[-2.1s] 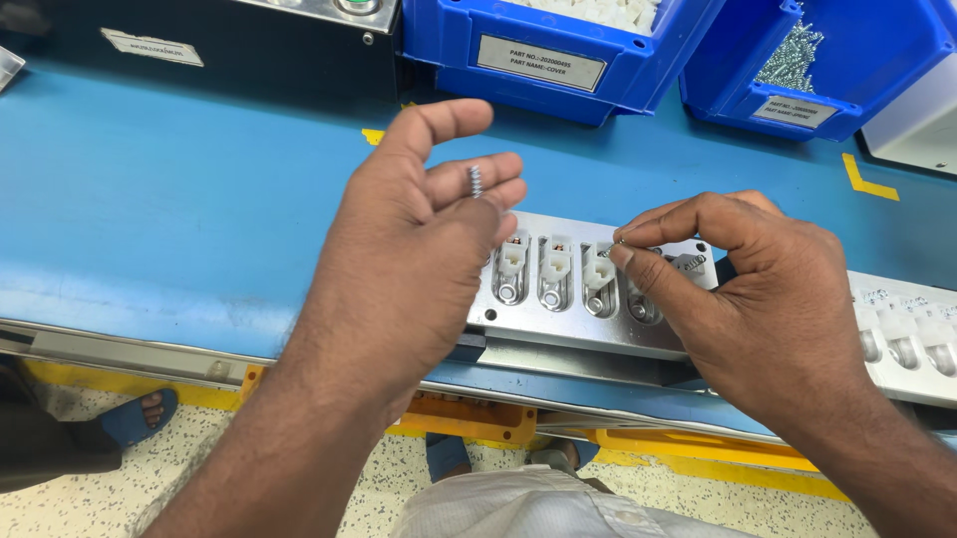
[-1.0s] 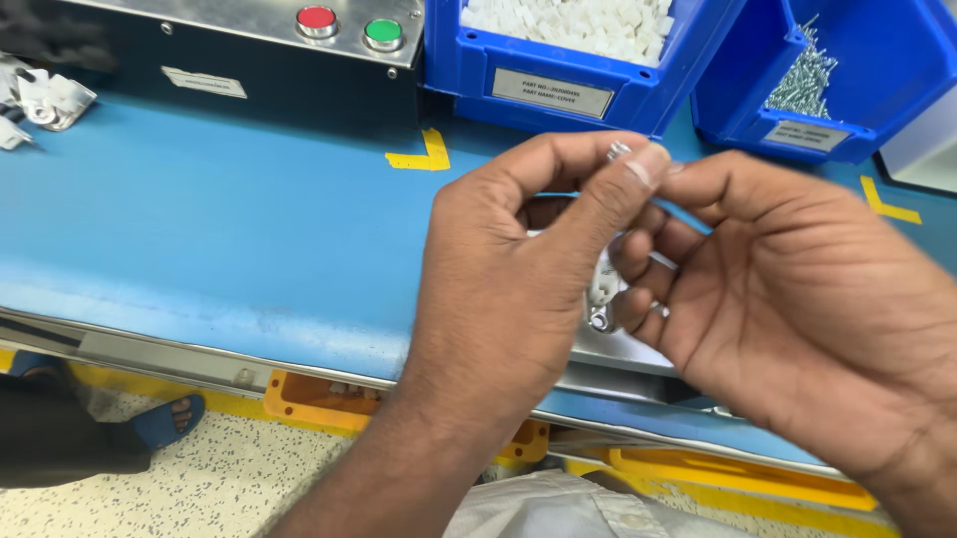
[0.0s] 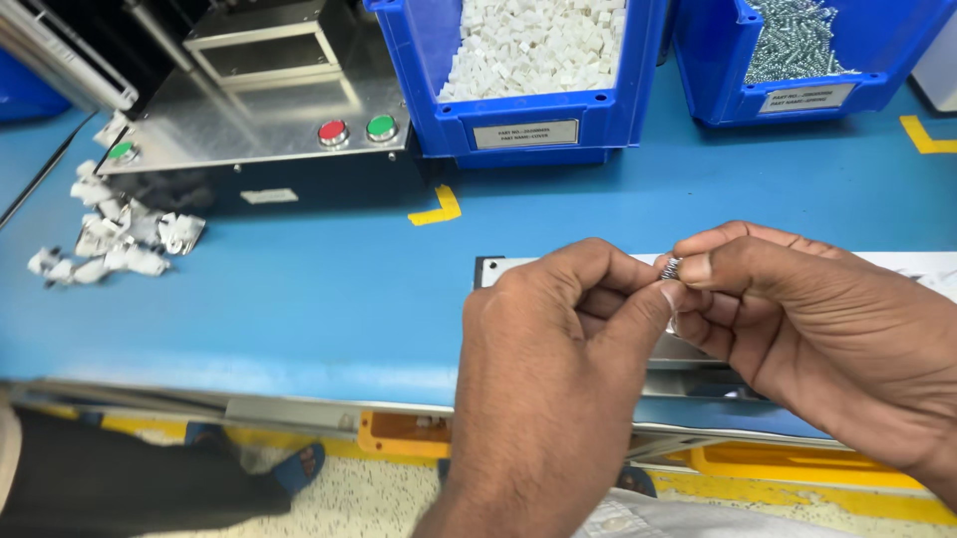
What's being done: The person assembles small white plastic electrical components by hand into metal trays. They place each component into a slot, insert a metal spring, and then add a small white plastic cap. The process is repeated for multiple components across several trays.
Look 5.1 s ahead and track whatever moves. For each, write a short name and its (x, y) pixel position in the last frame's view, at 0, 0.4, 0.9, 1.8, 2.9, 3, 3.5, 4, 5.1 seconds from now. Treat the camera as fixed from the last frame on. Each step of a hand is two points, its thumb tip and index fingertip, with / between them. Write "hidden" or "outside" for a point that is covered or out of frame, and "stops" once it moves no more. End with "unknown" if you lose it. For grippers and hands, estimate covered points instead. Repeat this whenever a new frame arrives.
small metal spring: (673, 269) (552, 233) (644, 261) (616, 281) hidden hidden hidden hidden hidden
small metal spring: (667, 271) (471, 212) (491, 221) (490, 256) (574, 265) (567, 276) hidden hidden hidden
left hand: (664, 292)/(663, 303) (498, 238)/(528, 243) (513, 245)/(537, 252) (498, 275)/(526, 292) (503, 296)/(496, 312) (492, 293)/(495, 262) (486, 286)/(486, 239) (490, 283)/(483, 322) (575, 78)/(562, 61)
right hand: (695, 257)/(682, 264) (631, 242)/(635, 230) (680, 259)/(695, 244) (646, 296)/(654, 284) (607, 278)/(622, 265) (600, 286)/(611, 267) (583, 312)/(583, 291) (549, 316)/(569, 263) (930, 377)/(953, 361)

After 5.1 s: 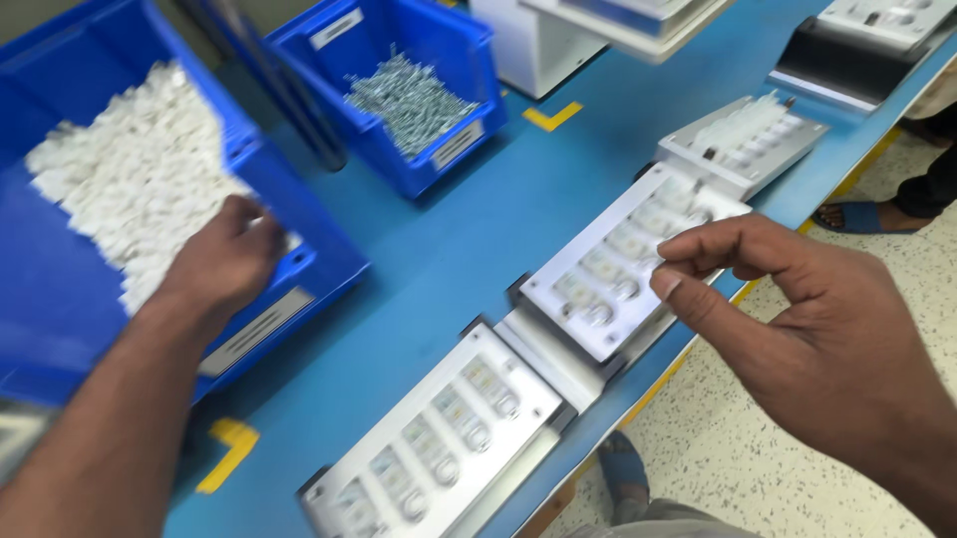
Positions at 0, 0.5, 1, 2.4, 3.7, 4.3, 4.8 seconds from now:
handful of white plastic caps: hidden hidden hidden hidden (905, 168) (897, 151) (867, 32)
left hand: (283, 217)/(263, 205) (212, 200)/(190, 199) (213, 183)/(198, 194) outside (861, 124)/(891, 122) (854, 109)/(887, 101) outside
right hand: (670, 289)/(671, 264) (731, 175)/(724, 169) (631, 308)/(618, 300) outside outside (865, 8)/(860, 9) (849, 12)/outside

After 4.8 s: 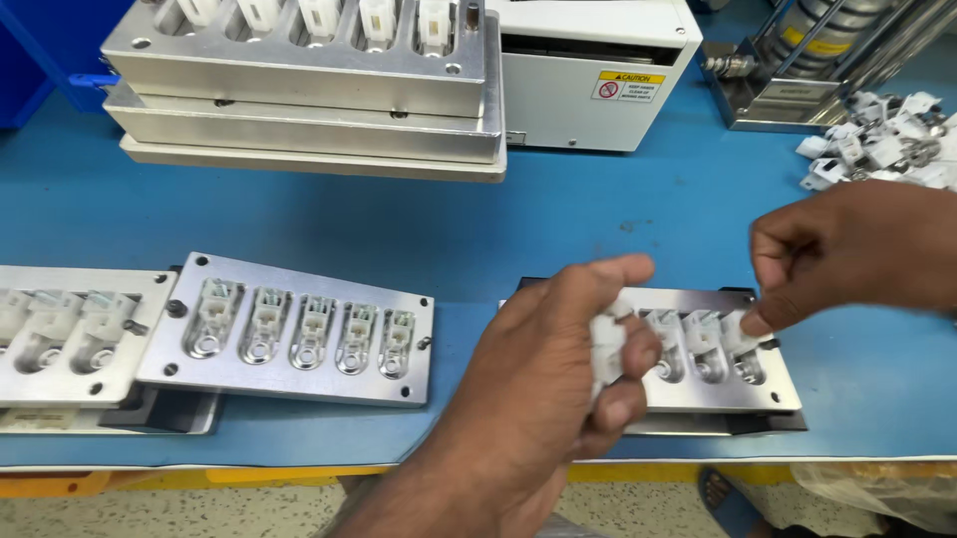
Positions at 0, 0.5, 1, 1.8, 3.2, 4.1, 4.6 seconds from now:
handful of white plastic caps: (607, 344) (674, 431) (539, 294) (483, 320) hidden hidden outside
small white plastic cap: hidden hidden (858, 315) (697, 317) (717, 333) stops
left hand: (611, 286)/(648, 289) (696, 333)/(708, 342) (552, 222)/(589, 233) (491, 257)/(524, 267) outside outside outside
right hand: (744, 317)/(776, 291) (719, 373)/(719, 356) (843, 319)/(842, 312) (719, 332)/(708, 318) outside outside outside

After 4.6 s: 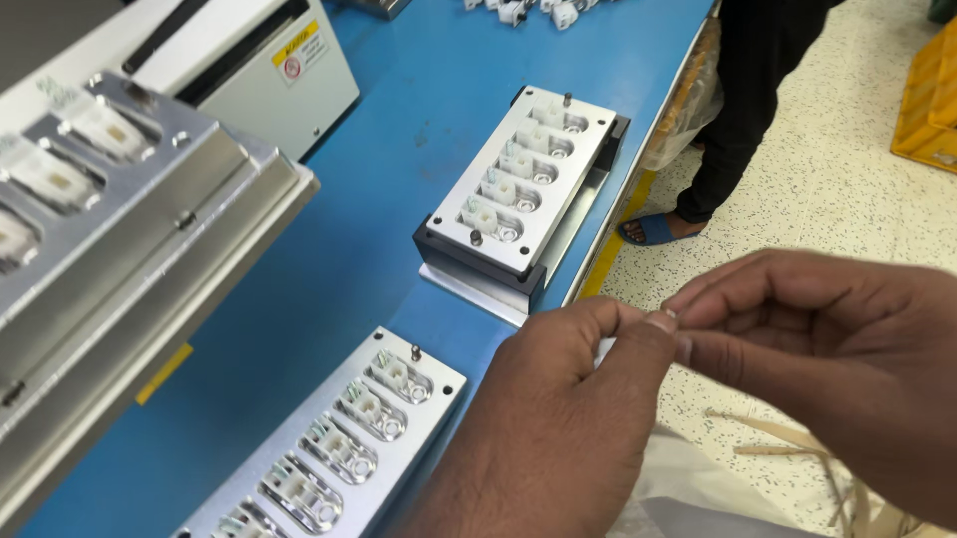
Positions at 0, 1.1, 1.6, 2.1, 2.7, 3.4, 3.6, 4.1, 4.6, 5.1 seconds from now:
handful of white plastic caps: (604, 351) (467, 379) (435, 360) (432, 405) (404, 347) (441, 322) (450, 316) (470, 301) (467, 287) (442, 259)
small white plastic cap: (674, 329) (489, 156) (494, 158) (516, 143) (541, 126) hidden hidden hidden (500, 172) (500, 172)
small white plastic cap: hidden hidden hidden hidden hidden (521, 205) (517, 214) (471, 200) (473, 199) (492, 198)
left hand: (661, 318)/(655, 364) (397, 362)/(416, 334) (390, 353)/(386, 322) (378, 396)/(400, 353) (341, 303)/(407, 296) (513, 209)/(542, 223) (514, 220)/(544, 227) (437, 264)/(452, 265) (425, 272)/(442, 245) (405, 261)/(479, 248)
right hand: (703, 340)/(704, 321) (501, 140)/(493, 142) (493, 138)/(483, 128) unknown

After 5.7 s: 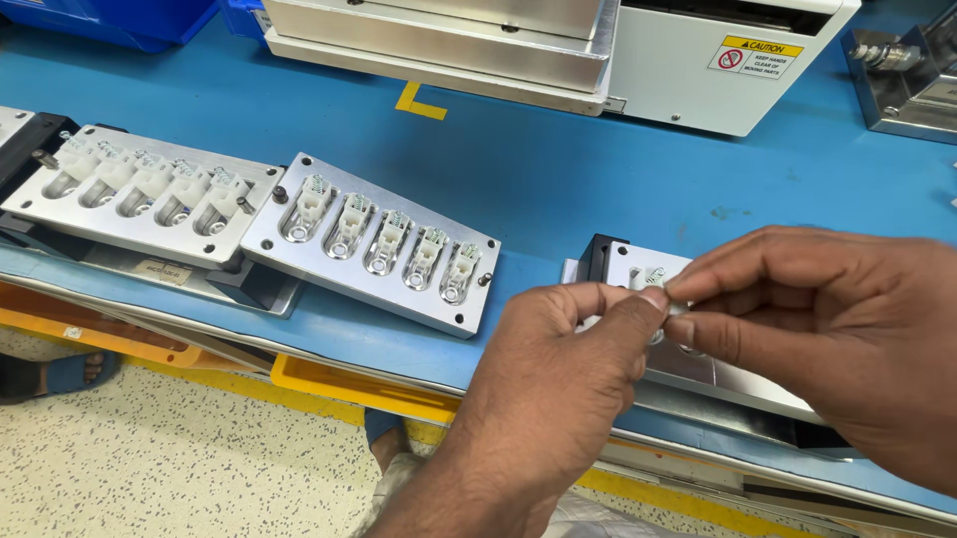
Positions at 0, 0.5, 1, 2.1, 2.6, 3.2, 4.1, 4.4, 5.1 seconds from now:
handful of white plastic caps: hidden hidden (547, 290) hidden (521, 250) (504, 267) (485, 236) (480, 231) (440, 199)
small white plastic cap: (676, 306) (650, 283) stops
small white plastic cap: hidden hidden hidden hidden hidden hidden (556, 168) (595, 109) outside
left hand: (654, 295)/(674, 337) (586, 270)/(616, 287) (549, 251)/(581, 247) (585, 206)/(619, 276) (512, 191)/(543, 194) (508, 202)/(550, 223) (509, 139)/(561, 194) (489, 135)/(542, 188) (445, 110)/(509, 142)
right hand: (689, 306)/(679, 285) (669, 294)/(668, 280) (660, 281)/(700, 266) (640, 242)/(639, 219) outside outside (603, 217)/(610, 180) (634, 131)/(639, 108) outside

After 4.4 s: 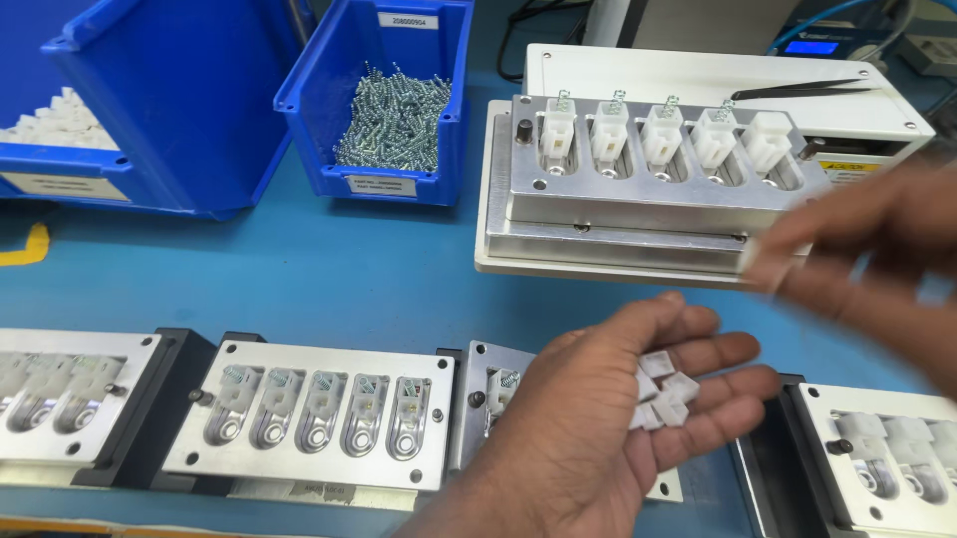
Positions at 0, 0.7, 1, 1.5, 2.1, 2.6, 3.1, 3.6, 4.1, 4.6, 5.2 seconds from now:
handful of white plastic caps: (661, 390) (612, 362) (608, 359) (620, 378) (623, 390) (599, 377) (555, 364) (562, 361) (570, 400) (564, 397) (536, 352)
small white plastic cap: (752, 260) (728, 122) (728, 125) (718, 131) (718, 131) (718, 131) (718, 131) (718, 131) (718, 131) (718, 131) hidden
small white plastic cap: hidden hidden hidden hidden (672, 300) (699, 76) (698, 107) (675, 121) stops
small white plastic cap: hidden hidden hidden hidden hidden hidden hidden hidden hidden (707, 78) (670, 98)
left hand: (663, 299)/(708, 335) (615, 281)/(664, 294) (611, 282)/(668, 291) (584, 249)/(686, 306) (607, 264)/(686, 318) (570, 267)/(646, 299) (522, 261)/(586, 285) (535, 257)/(601, 283) (584, 325)/(618, 325) (565, 302)/(606, 317) (518, 266)/(572, 277)
right hand: (766, 262)/(763, 239) (769, 121)/(749, 106) (833, 123)/(758, 114) (669, 370)/(647, 316) (705, 318)/(695, 293) (739, 93)/(741, 67) (765, 103)/(732, 101) (694, 218)/(657, 160) (638, 351)/(619, 335) (721, 101)/(718, 77) (714, 98)/(684, 88)

